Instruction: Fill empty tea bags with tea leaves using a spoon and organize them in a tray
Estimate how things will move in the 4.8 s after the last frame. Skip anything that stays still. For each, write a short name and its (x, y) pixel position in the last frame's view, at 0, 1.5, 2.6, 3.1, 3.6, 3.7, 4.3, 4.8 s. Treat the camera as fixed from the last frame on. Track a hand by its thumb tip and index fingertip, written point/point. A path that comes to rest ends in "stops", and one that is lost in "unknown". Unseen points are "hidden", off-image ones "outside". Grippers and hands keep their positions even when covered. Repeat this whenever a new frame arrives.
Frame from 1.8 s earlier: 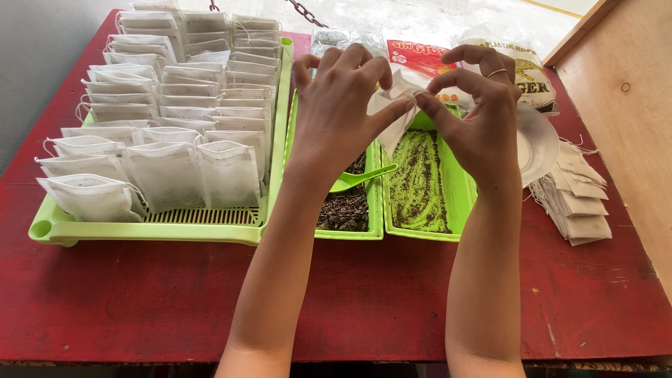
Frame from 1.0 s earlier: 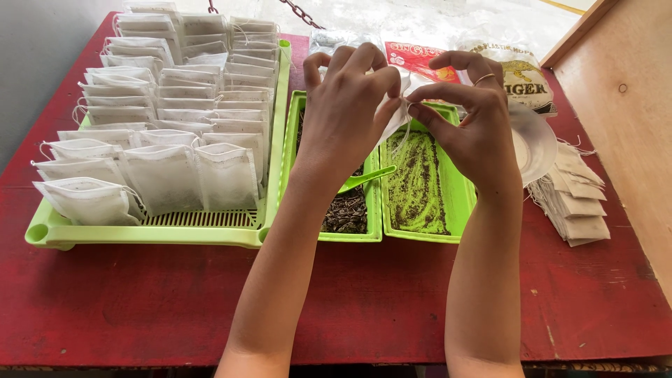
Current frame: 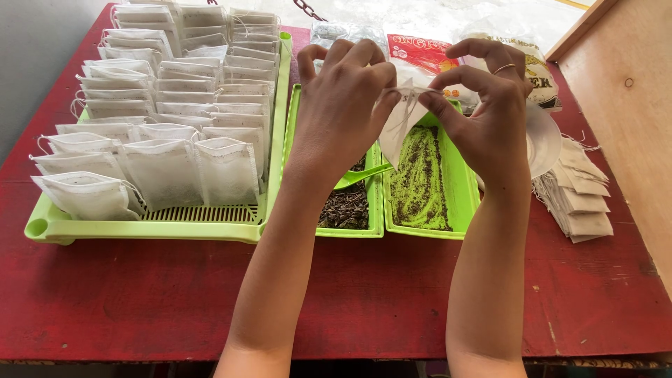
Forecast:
white drawstring tea bag: (401, 121) (401, 102) (363, 98) (356, 95) stops
green plastic spoon: (358, 175) (358, 175) (350, 176) (339, 156) (333, 170) (336, 172) stops
left hand: (394, 94)/(385, 91) (376, 161)/(364, 93) (348, 122)/(349, 88) (332, 107)/(340, 92) (343, 105)/(341, 94) (336, 107)/(340, 94) stops
right hand: (421, 95)/(433, 92) (440, 84)/(450, 77) (379, 172)/(394, 168) (355, 140)/(351, 128) (348, 147)/(346, 145) (352, 143)/(355, 142) (361, 144)/(361, 156) (355, 137)/(358, 139)

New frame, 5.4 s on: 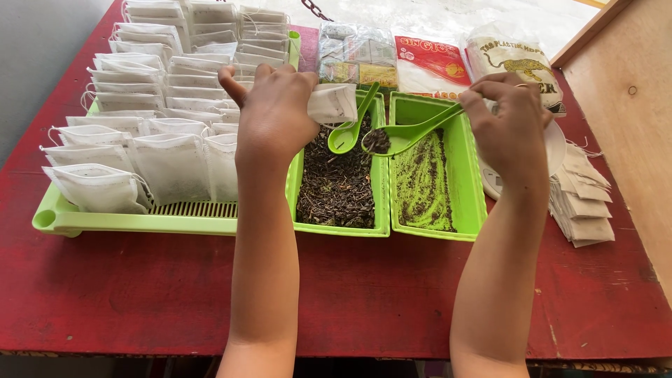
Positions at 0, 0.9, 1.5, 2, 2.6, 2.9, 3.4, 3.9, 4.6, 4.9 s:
white drawstring tea bag: (330, 105) (354, 116) (323, 75) (336, 76) (388, 78) (406, 88) (409, 62) (418, 55) (411, 55) (423, 79)
green plastic spoon: (407, 133) (411, 73) (379, 153) (349, 179) (349, 172) stops
left hand: (293, 121)/(317, 95) (372, 139)/(348, 125) (336, 93)/(315, 84) (350, 97)/(333, 88) (404, 127)/(353, 65) (403, 138)/(373, 79) (404, 103)/(391, 103) (394, 113)/(384, 126) (404, 122)/(371, 107) (395, 121)/(380, 108)
right hand: (463, 97)/(459, 107) (477, 69)/(460, 71) (402, 119)/(409, 124) (376, 167)/(389, 169) (408, 85)/(411, 79) (442, 82)/(443, 78) (399, 121)/(397, 112) (401, 108)/(397, 97) (403, 105)/(397, 110) (413, 112)/(406, 79)

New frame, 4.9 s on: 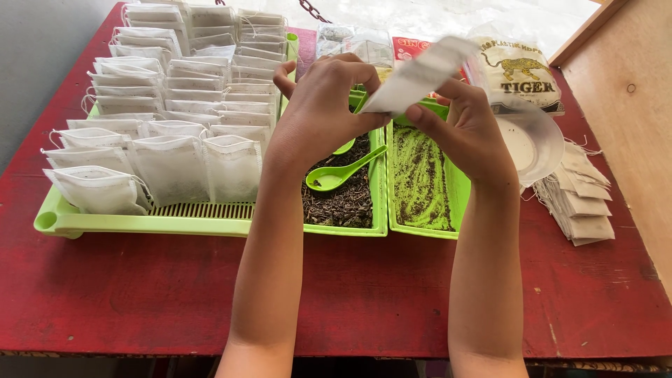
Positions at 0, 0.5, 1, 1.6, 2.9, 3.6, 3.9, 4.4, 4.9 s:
white drawstring tea bag: (417, 78) (430, 65) (427, 63) (435, 96) (433, 85) (421, 89) (412, 103) (410, 118) (410, 120)
left hand: (390, 120)/(375, 107) (392, 112)/(381, 128) (403, 94)/(375, 107) (402, 108)/(387, 92) (406, 104)/(399, 100) (412, 131)/(401, 119) (409, 82)/(404, 84) (421, 101)/(405, 96) (415, 99)/(395, 71)
right hand: (406, 111)/(400, 78) (409, 101)/(417, 73) (405, 114)/(400, 88) (416, 98)/(412, 80) (421, 89)/(429, 70) (432, 95)/(428, 59) (426, 89)/(426, 87) (417, 89)/(428, 87) (420, 90)/(437, 88)

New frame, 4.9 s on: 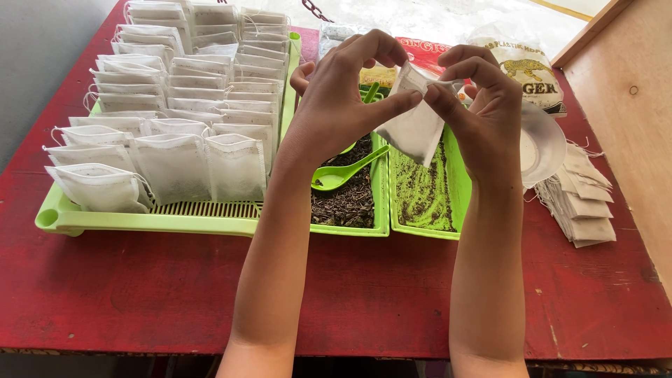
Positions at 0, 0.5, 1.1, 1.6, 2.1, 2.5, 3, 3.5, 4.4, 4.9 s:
white drawstring tea bag: (415, 120) (412, 118) (384, 101) (393, 113) (395, 116) (395, 121) (395, 115) (379, 89) (371, 87) (371, 86)
left hand: (420, 98)/(400, 70) (414, 88)/(403, 87) (381, 72)/(386, 70) (401, 87)/(398, 81) (410, 95)/(396, 94) (399, 91)/(397, 94) (432, 146)/(419, 76) (354, 108)/(365, 94) (355, 102)/(355, 93) (353, 100)/(354, 94)
right hand: (425, 89)/(442, 87) (428, 86)/(439, 89) (410, 103)/(409, 76) (412, 93)/(417, 93) (413, 94)/(425, 87) (419, 99)/(420, 89) (421, 95)/(430, 86) (407, 107)/(409, 90) (378, 158)/(379, 153) (373, 160)/(382, 148)

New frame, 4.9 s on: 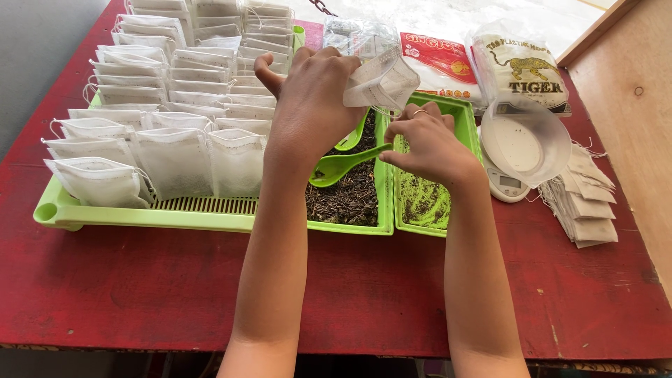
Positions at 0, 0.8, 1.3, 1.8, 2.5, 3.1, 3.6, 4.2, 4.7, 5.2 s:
white drawstring tea bag: (379, 83) (379, 83) (379, 85) (376, 85) (333, 107) (360, 128) (355, 126) (354, 119) (350, 116) (360, 109)
green plastic spoon: (348, 163) (342, 147) (350, 176) (346, 167) (409, 140) (433, 102) (426, 82) (446, 68) (367, 155) (356, 173)
left hand: (360, 97)/(361, 91) (370, 95)/(362, 82) (363, 92)/(362, 86) (362, 95)/(364, 86) (292, 123)/(306, 117) (335, 143)/(340, 143) (354, 142)/(347, 140) (353, 135)/(342, 136) (348, 133)/(338, 126) (360, 125)/(349, 114)
right hand: (378, 159)/(386, 147) (360, 138)/(358, 138) (366, 144)/(381, 166) (369, 132)/(368, 145) (463, 103)/(461, 113) (505, 73)/(490, 96) (480, 64)/(467, 76) (520, 51)/(503, 70) (394, 131)/(390, 136) (380, 141)/(385, 126)

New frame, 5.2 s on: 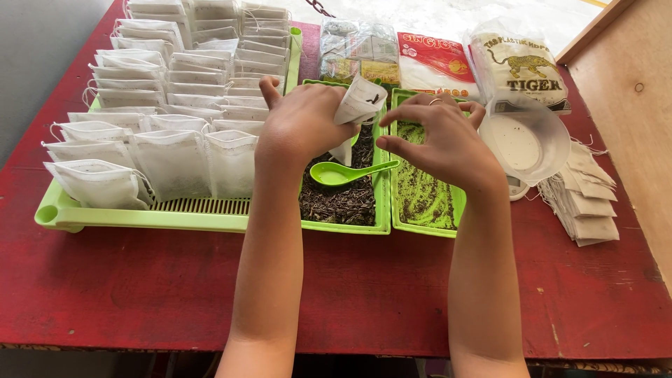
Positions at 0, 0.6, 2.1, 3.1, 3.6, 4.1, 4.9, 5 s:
white drawstring tea bag: (356, 109) (385, 91) (417, 57) (415, 53) (422, 66) (416, 69) (419, 60) (422, 60)
left hand: (356, 125)/(345, 115) (401, 137)/(362, 76) (382, 108)/(369, 120) (403, 115)/(384, 109) (396, 119)/(393, 105) (404, 94)/(401, 98) (407, 90)/(389, 102) (406, 90)/(382, 107)
right hand: (374, 140)/(381, 125) (407, 83)/(415, 82) (397, 110)/(399, 98) (404, 110)/(406, 93) (424, 96)/(424, 86) (416, 93)/(408, 82) (418, 98)/(422, 92) (415, 101)/(418, 82)

